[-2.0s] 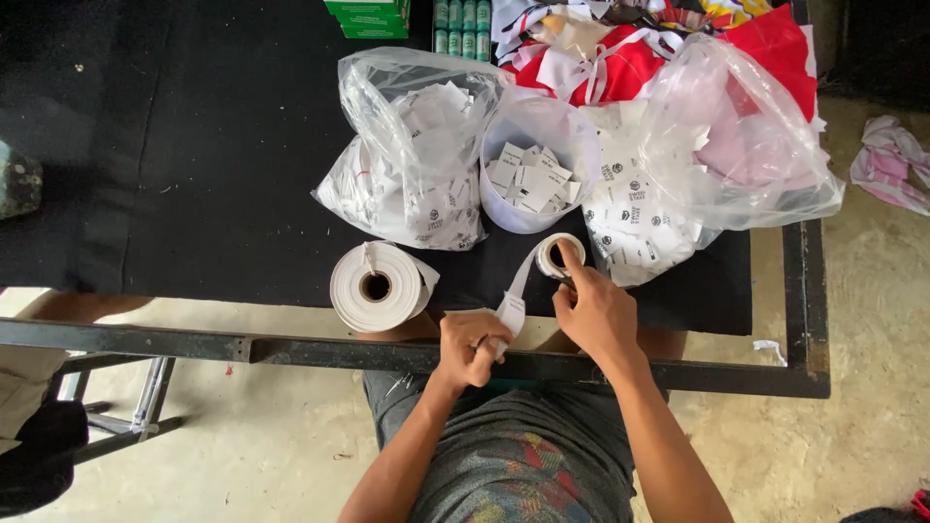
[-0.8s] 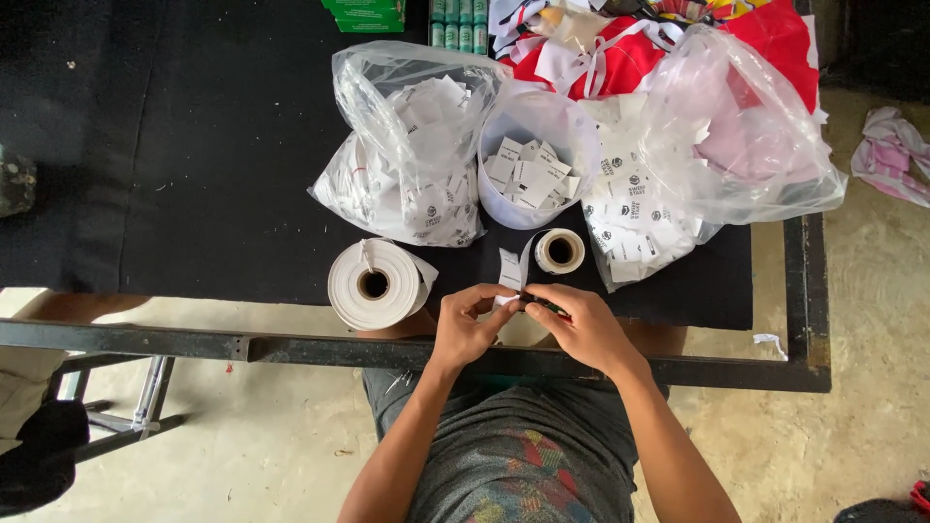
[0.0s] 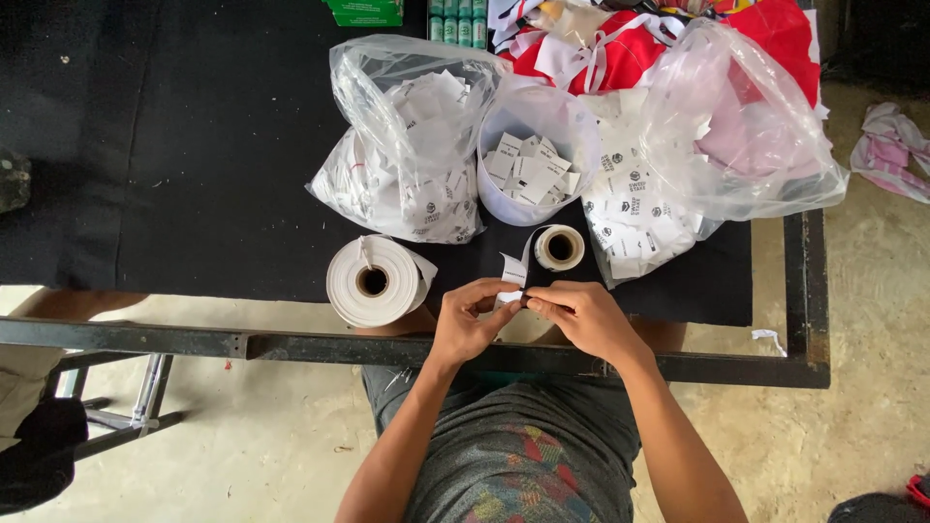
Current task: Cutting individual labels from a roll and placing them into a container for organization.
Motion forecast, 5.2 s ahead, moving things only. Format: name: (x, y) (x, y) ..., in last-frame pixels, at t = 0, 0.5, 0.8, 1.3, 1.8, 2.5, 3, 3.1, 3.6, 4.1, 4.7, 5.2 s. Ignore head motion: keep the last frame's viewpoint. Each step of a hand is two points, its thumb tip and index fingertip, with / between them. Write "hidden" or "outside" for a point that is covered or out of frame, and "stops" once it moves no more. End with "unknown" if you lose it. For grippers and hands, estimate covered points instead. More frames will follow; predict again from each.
white printed label strip: (511, 282) (513, 281) (512, 282) (512, 281) (523, 302) (516, 279) (493, 279) (489, 280) (497, 268) (500, 277) (506, 276) (509, 277)
small black thread snips: (533, 298) (533, 298) (533, 299) (548, 300) (559, 296) (573, 290) (535, 316) (526, 325) (540, 298) (535, 300) stops
left hand: (520, 305)/(518, 288) (519, 305)/(520, 287) (519, 305)/(522, 288) (516, 304)/(518, 289) (506, 316)/(504, 308) (509, 309)/(510, 307) (508, 298)/(509, 286) (501, 292)/(498, 282) (506, 299)/(506, 289) (512, 303)/(513, 288) (518, 306)/(521, 292) (519, 308)/(521, 293)
right hand: (535, 300)/(520, 290) (535, 301)/(519, 291) (533, 301)/(519, 293) (537, 298)/(524, 291) (513, 314)/(511, 286) (536, 294)/(541, 292) (502, 324)/(509, 324) (497, 330)/(502, 327) (526, 304)/(519, 287) (533, 302)/(517, 293) (532, 305)/(517, 298) (531, 306)/(518, 301)

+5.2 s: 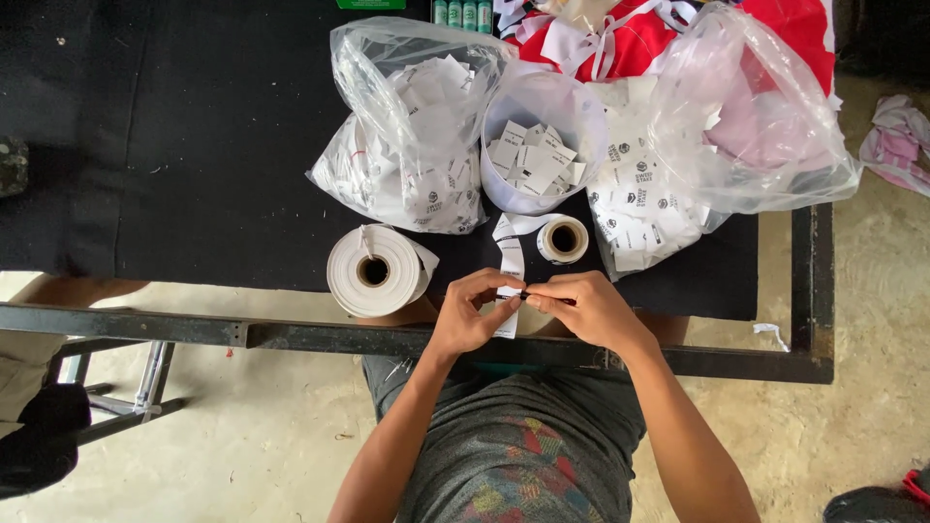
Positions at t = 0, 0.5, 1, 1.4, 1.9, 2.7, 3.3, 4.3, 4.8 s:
small black thread snips: (535, 295) (536, 296) (553, 288) (555, 286) (550, 301) (552, 264) (551, 257) (544, 288) (540, 287)
left hand: (521, 301)/(524, 285) (521, 302)/(525, 284) (507, 293)/(517, 268) (486, 281)/(490, 254) (522, 303)/(528, 290) (521, 293)/(503, 279) (514, 288)/(518, 280) stops
right hand: (534, 299)/(520, 294) (534, 297)/(520, 294) (521, 303)/(525, 285) (529, 294)/(531, 291) (539, 300)/(526, 294) (522, 264)/(521, 236) (525, 264)/(529, 231) (533, 290)/(520, 281) (533, 287)/(520, 285)

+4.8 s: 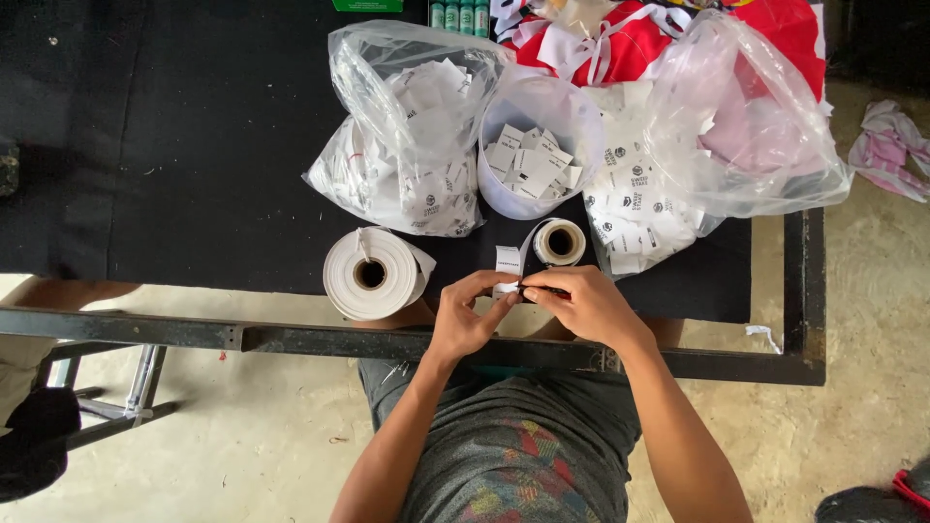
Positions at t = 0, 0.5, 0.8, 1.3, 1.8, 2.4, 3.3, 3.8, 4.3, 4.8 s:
white printed label strip: (507, 267) (508, 268) (507, 268) (517, 280) (507, 289) (507, 266) (492, 262) stops
small black thread snips: (538, 289) (537, 290) (532, 289) (544, 290) (550, 295) (562, 284) (539, 299) (537, 295) (529, 291) (529, 291)
left hand: (515, 295)/(517, 278) (516, 297)/(518, 279) (514, 295)/(516, 276) (511, 312)/(504, 280) (497, 298)/(500, 285) (515, 305)/(521, 277) (509, 293)/(510, 279) (514, 300)/(517, 284) stops
right hand: (531, 290)/(518, 288) (530, 289)/(517, 287) (532, 289)/(517, 287) (520, 293)/(511, 276) (530, 297)/(524, 290) (519, 294)/(530, 288) (523, 310)/(522, 289) (526, 298)/(514, 293) stops

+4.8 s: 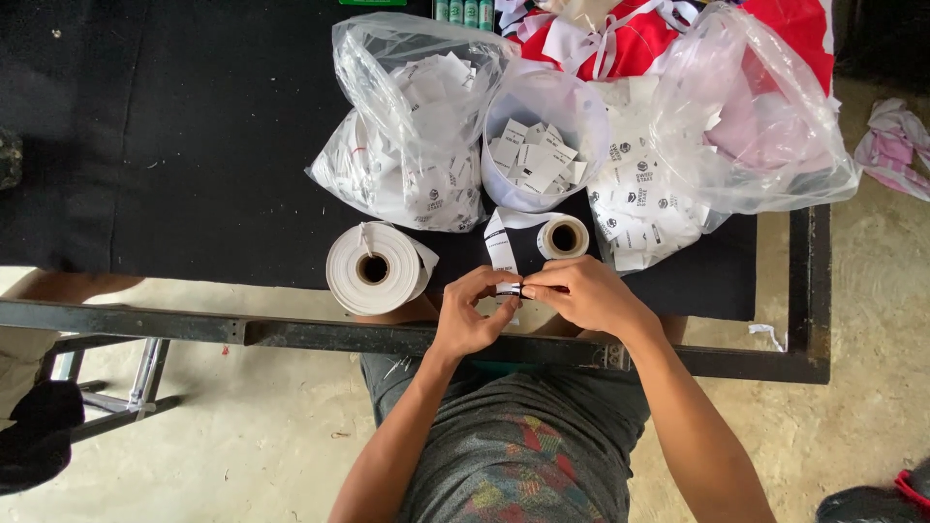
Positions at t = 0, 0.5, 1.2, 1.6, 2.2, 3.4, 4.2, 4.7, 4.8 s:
white printed label strip: (501, 259) (497, 256) (504, 270) (511, 286) (488, 255) (502, 267) stops
small black thread snips: (532, 286) (550, 282) (562, 280) (539, 293) (545, 270) (550, 287) (544, 289) (549, 294) (549, 296)
left hand: (520, 298)/(522, 280) (507, 292)/(517, 270) (476, 270)/(479, 251) (515, 294)/(513, 275) (500, 275)/(504, 281) (514, 285)/(508, 268) (516, 284)/(516, 275) (518, 287)/(521, 282) (519, 290)/(521, 283)
right hand: (531, 287)/(519, 288) (532, 286)/(525, 280) (536, 273)/(527, 272) (530, 294)/(514, 284) (519, 270)/(513, 250) (528, 283)/(519, 259) (527, 287)/(516, 267) (527, 289)/(519, 285) (526, 286)/(518, 284)

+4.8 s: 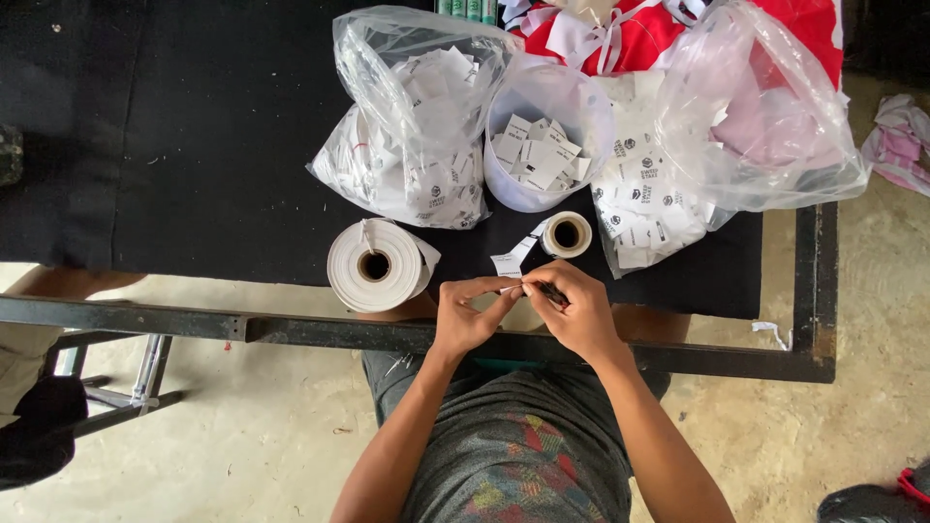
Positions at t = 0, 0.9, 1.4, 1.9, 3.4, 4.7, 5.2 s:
white printed label strip: (509, 263) (519, 258) (531, 252) (515, 255) (516, 265) stops
left hand: (521, 287)/(524, 281) (516, 281)/(516, 279) (501, 271)/(498, 259) (519, 286)/(519, 274) (524, 290)/(526, 277) stops
right hand: (529, 284)/(521, 282) (534, 285)/(523, 285) (545, 270)/(539, 270) (529, 283)/(521, 276) (538, 293)/(531, 289) stops

